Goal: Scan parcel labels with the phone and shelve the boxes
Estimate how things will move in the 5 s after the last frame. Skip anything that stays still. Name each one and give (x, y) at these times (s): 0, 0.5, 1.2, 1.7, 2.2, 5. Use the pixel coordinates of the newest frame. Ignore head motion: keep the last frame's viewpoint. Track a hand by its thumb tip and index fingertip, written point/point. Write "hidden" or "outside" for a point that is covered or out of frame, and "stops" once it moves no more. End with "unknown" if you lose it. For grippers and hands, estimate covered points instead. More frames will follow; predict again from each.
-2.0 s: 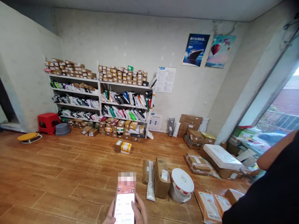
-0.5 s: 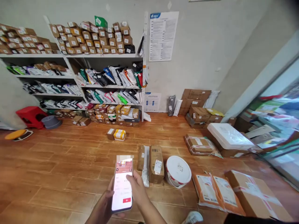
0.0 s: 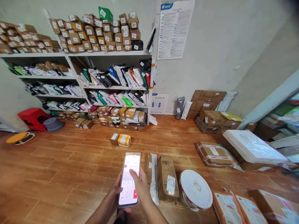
smartphone: (130, 179) (117, 139) (128, 112) (131, 107) (128, 103) hidden
left hand: (123, 185)/(125, 169) (111, 138)/(116, 134) (125, 111)/(127, 111) (127, 106)/(128, 107) (124, 104)/(127, 104) (142, 70)/(139, 68)
right hand: (129, 169)/(130, 167) (118, 134)/(118, 135) (129, 109)/(128, 111) (133, 107)/(131, 105) (130, 103)/(128, 102) unknown

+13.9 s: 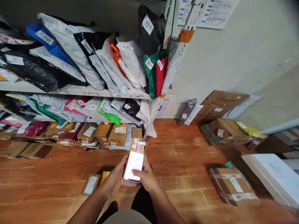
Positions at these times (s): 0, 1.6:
smartphone: (135, 162) outside
left hand: (127, 155)/(133, 154) outside/(97, 205)
right hand: (132, 169)/(137, 154) outside

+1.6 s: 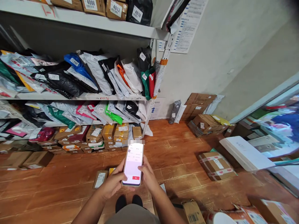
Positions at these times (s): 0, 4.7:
smartphone: (134, 164) (115, 188)
right hand: (138, 168)/(137, 155) (114, 196)/(115, 184)

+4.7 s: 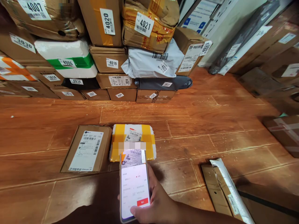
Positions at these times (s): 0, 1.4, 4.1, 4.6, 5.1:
smartphone: (134, 184) (159, 155) (92, 198) (101, 198) (113, 192)
right hand: (134, 221)/(133, 169) (159, 170)/(161, 148) (102, 218)/(91, 181) outside/(102, 172) (117, 191)/(115, 166)

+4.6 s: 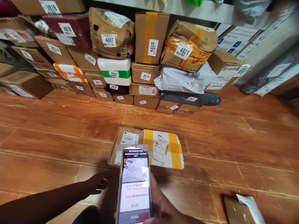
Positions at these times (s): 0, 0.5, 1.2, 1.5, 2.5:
smartphone: (135, 186) (140, 186) (141, 186) (145, 183) (150, 176)
right hand: outside/(132, 166) (146, 185)/(140, 164) (144, 220)/(142, 167) (147, 212)/(146, 163) (152, 203)/(152, 160)

